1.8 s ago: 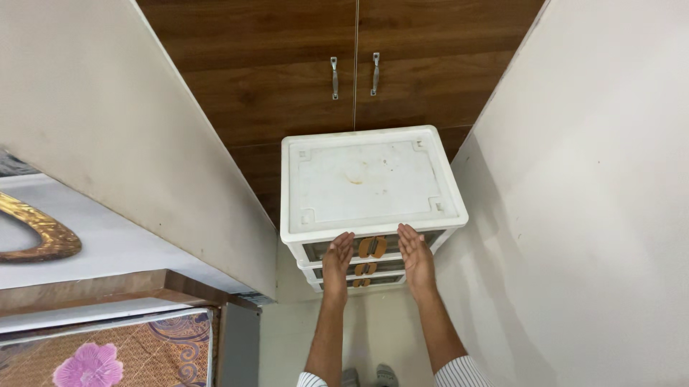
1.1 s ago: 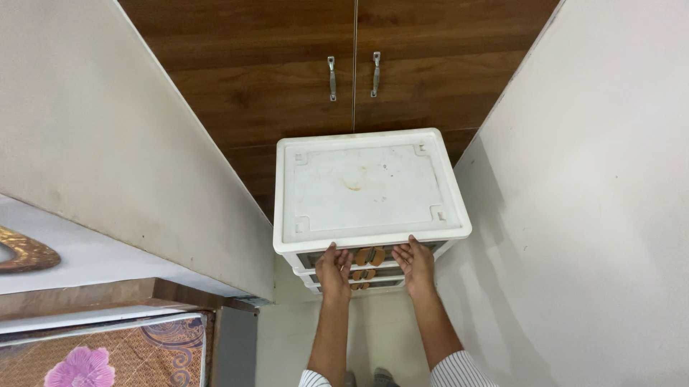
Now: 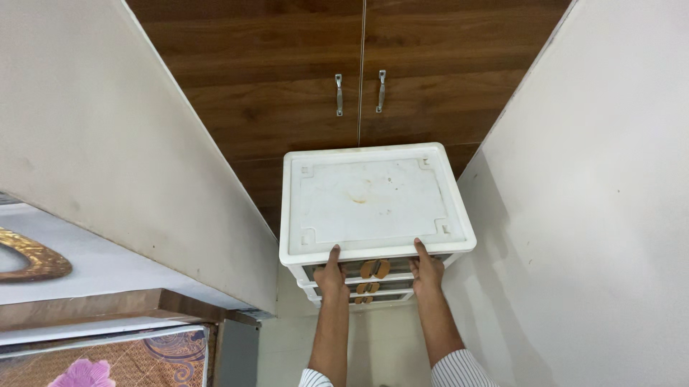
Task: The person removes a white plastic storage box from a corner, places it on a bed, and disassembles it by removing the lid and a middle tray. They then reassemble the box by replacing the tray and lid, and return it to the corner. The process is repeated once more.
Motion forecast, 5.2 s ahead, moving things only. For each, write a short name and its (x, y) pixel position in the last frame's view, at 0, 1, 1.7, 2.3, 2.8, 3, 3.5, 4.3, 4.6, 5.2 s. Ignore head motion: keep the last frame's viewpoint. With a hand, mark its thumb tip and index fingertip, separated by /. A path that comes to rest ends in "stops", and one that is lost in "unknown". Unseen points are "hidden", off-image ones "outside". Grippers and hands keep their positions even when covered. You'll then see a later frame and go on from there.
white plastic lid: (372, 201) (370, 200) (364, 203) (359, 205) (362, 207) (366, 209) (365, 229) (363, 255) (360, 282) (350, 338)
white storage box with brown handles: (374, 262) (374, 262) (366, 266) (361, 266) (364, 271) (368, 277) (372, 301) (376, 336) (376, 369) outside
left hand: (337, 248)/(337, 252) (320, 252)/(314, 262) (296, 252)/(277, 251) (283, 255)/(277, 248) (279, 256)/(275, 250) (278, 263)/(274, 255) (276, 299)/(268, 289) (267, 345)/(255, 329) outside/(246, 369) outside
right hand: (416, 243)/(419, 245) (426, 244)/(439, 254) (440, 239)/(455, 233) (441, 241)/(444, 233) (450, 244)/(454, 233) (458, 248)/(462, 237) (466, 267)/(468, 253) (473, 290)/(476, 274) (479, 317)/(482, 295) (482, 353)/(480, 328)

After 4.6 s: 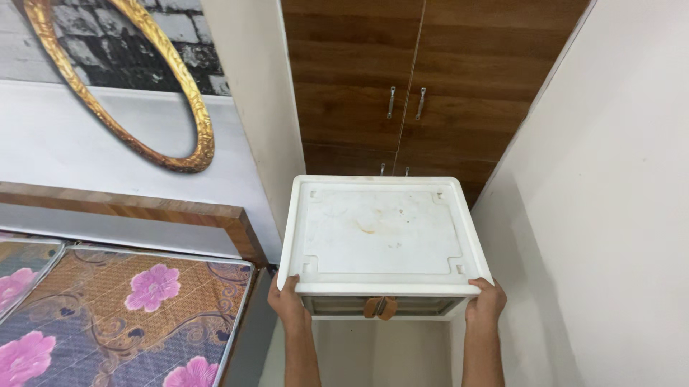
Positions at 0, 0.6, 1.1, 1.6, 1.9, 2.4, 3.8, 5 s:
white plastic lid: (382, 232) (367, 266) (347, 291) (324, 304) (305, 306) (251, 327) (155, 335) (120, 330)
white storage box with brown handles: (381, 300) (373, 346) (370, 375) (353, 386) outside outside outside outside
left hand: (297, 279)/(289, 267) (277, 332)/(268, 317) outside/(252, 375) outside outside outside outside outside
right hand: (473, 282)/(479, 270) (470, 306)/(472, 291) (452, 308)/(452, 294) (433, 312)/(433, 293) (413, 314)/(414, 300) (372, 332)/(376, 316) (279, 315)/(282, 299) (236, 345)/(247, 327)

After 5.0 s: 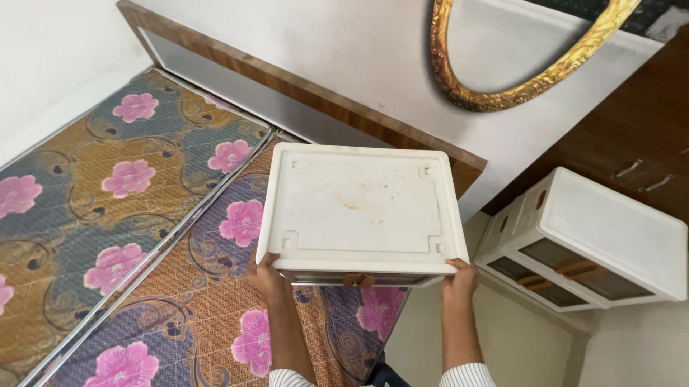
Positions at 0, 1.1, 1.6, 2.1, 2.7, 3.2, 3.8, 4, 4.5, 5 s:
white plastic lid: (362, 207) (408, 190) (412, 190) (413, 190) (394, 199) (354, 206) (338, 217) (334, 216) (330, 214) (323, 204)
white storage box with brown handles: (360, 277) (382, 249) (384, 245) (385, 245) (377, 258) (365, 267) (366, 272) (362, 270) (363, 263) (364, 244)
left hand: (278, 258)/(268, 242) (324, 200)/(320, 184) (332, 195)/(329, 182) (335, 198)/(332, 179) (315, 219)/(307, 202) (293, 269)/(273, 259) (295, 300)/(277, 289) (291, 300)/(270, 294) (299, 302)/(276, 297) (313, 293)/(288, 296)
right hand: (452, 262)/(459, 249) (467, 267)/(478, 259) (465, 269)/(474, 259) (467, 272)/(480, 257) (462, 266)/(471, 249) (441, 238)/(443, 220) (425, 217)/(420, 198) (420, 213)/(414, 193) (412, 199)/(403, 181) (396, 177)/(381, 162)

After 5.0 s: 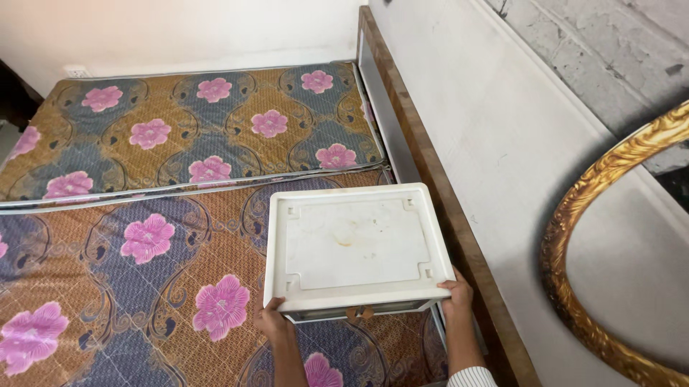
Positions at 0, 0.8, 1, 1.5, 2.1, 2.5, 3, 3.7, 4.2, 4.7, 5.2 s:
white plastic lid: (356, 244) (358, 243) (357, 242) (360, 236) (360, 237) (359, 236) (358, 237) (368, 213) (349, 224) (325, 229) (298, 232)
left hand: (282, 301)/(266, 284) (287, 299)/(273, 285) (285, 297)/(272, 284) (284, 288)/(272, 277) (303, 290)/(291, 281) (312, 286)/(310, 282) (313, 288)/(306, 282) (324, 276)/(316, 268) (311, 286)/(303, 279) (289, 297)/(277, 292) (266, 303)/(257, 298)
right hand: (441, 282)/(444, 258) (439, 272)/(443, 253) (440, 269)/(444, 251) (442, 262)/(452, 250) (407, 270)/(408, 267) (402, 271)/(405, 267) (402, 277)/(405, 267) (414, 265)/(412, 262) (402, 267)/(405, 262) (381, 267)/(384, 261) (358, 264)/(360, 261)

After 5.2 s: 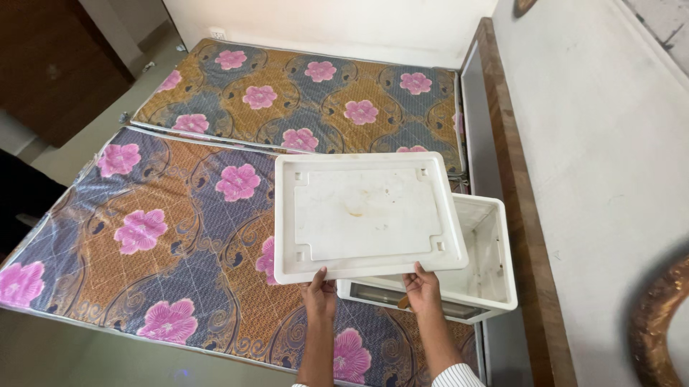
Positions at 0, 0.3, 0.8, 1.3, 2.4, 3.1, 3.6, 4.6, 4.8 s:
white plastic lid: (367, 215) (344, 213) (295, 219) (265, 231) (268, 254) (269, 266) stops
left hand: (324, 269)/(316, 262) (302, 270)/(294, 264) (263, 284)/(252, 278) (239, 294)/(228, 293) (234, 298)/(240, 295) (266, 285)/(273, 276) (313, 267)/(321, 257) (374, 275)/(376, 276) (376, 275)/(376, 276)
right hand: (417, 262)/(419, 260) (395, 256)/(397, 251) (353, 246)/(352, 243) (324, 244)/(323, 243) (326, 264)/(325, 259) (334, 253)/(331, 247) (393, 256)/(390, 247) (482, 297)/(483, 292) (479, 293)/(479, 291)

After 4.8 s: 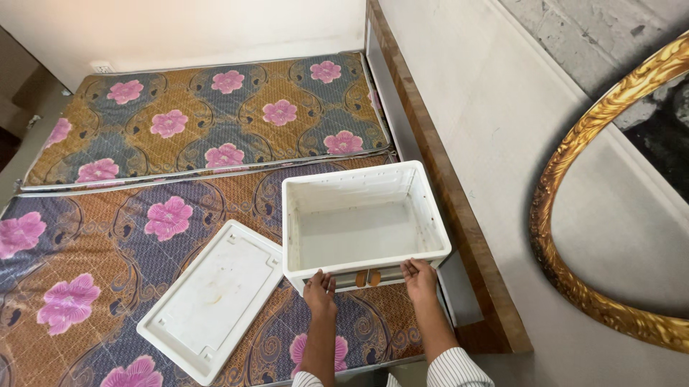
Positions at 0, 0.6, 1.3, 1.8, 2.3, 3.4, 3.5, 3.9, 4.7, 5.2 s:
left hand: (319, 271)/(319, 272) (323, 269)/(322, 273) (327, 264)/(322, 270) (331, 263)/(326, 267) (334, 276)/(330, 266) (328, 271)/(331, 264) (328, 272)/(331, 266) (337, 272)/(331, 265) (330, 269)/(297, 269) (326, 267)/(314, 270)
right hand: (412, 256)/(413, 253) (411, 255)/(411, 256) (403, 255)/(407, 261) (405, 254)/(408, 260) (389, 264)/(392, 254) (387, 265)/(385, 260) (387, 264)/(385, 261) (390, 259)/(387, 258) (394, 258)/(447, 245) (389, 255)/(407, 250)

